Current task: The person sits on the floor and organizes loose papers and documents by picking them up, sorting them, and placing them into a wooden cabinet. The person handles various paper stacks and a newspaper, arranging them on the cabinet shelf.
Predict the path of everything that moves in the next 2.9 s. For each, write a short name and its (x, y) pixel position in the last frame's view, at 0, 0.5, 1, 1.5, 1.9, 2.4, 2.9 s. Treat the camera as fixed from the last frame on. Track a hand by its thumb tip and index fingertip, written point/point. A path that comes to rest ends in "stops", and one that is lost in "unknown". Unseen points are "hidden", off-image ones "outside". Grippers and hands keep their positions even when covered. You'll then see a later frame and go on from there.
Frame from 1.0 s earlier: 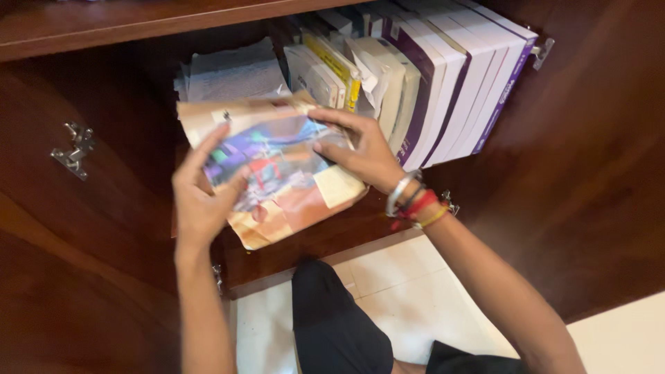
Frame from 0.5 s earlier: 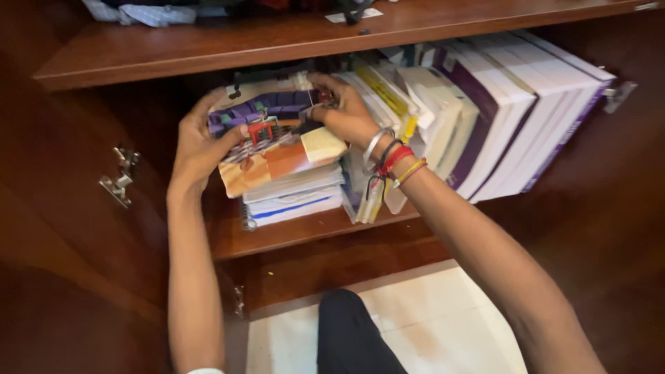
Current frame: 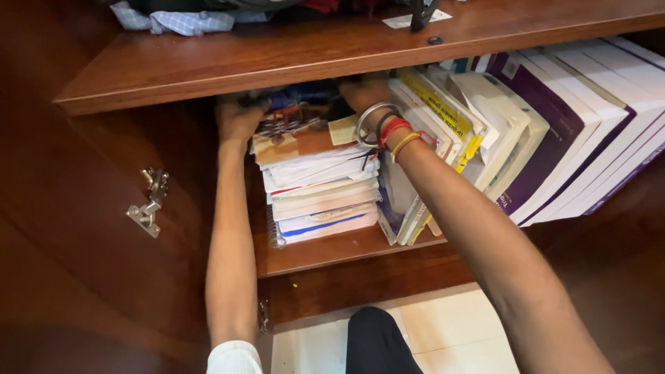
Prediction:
folded colorful newspaper: (301, 116) (308, 121) (312, 113) (309, 107) (307, 123) (327, 126) (327, 126)
bunch of thin white and yellow books: (431, 135) (431, 135) (431, 135) (431, 135) (422, 148) (423, 151) (426, 152)
left hand: (268, 101)/(251, 78) (302, 124)/(286, 109) (317, 116)/(305, 98) (316, 114)/(305, 96) (361, 121)/(345, 88) (418, 208)/(402, 166) (431, 233)/(404, 202)
right hand: (341, 81)/(351, 61) (326, 112)/(338, 111) (330, 119)/(331, 107) (330, 127)/(341, 107) (388, 194)/(377, 163) (498, 243)/(498, 197) (503, 243)/(534, 194)

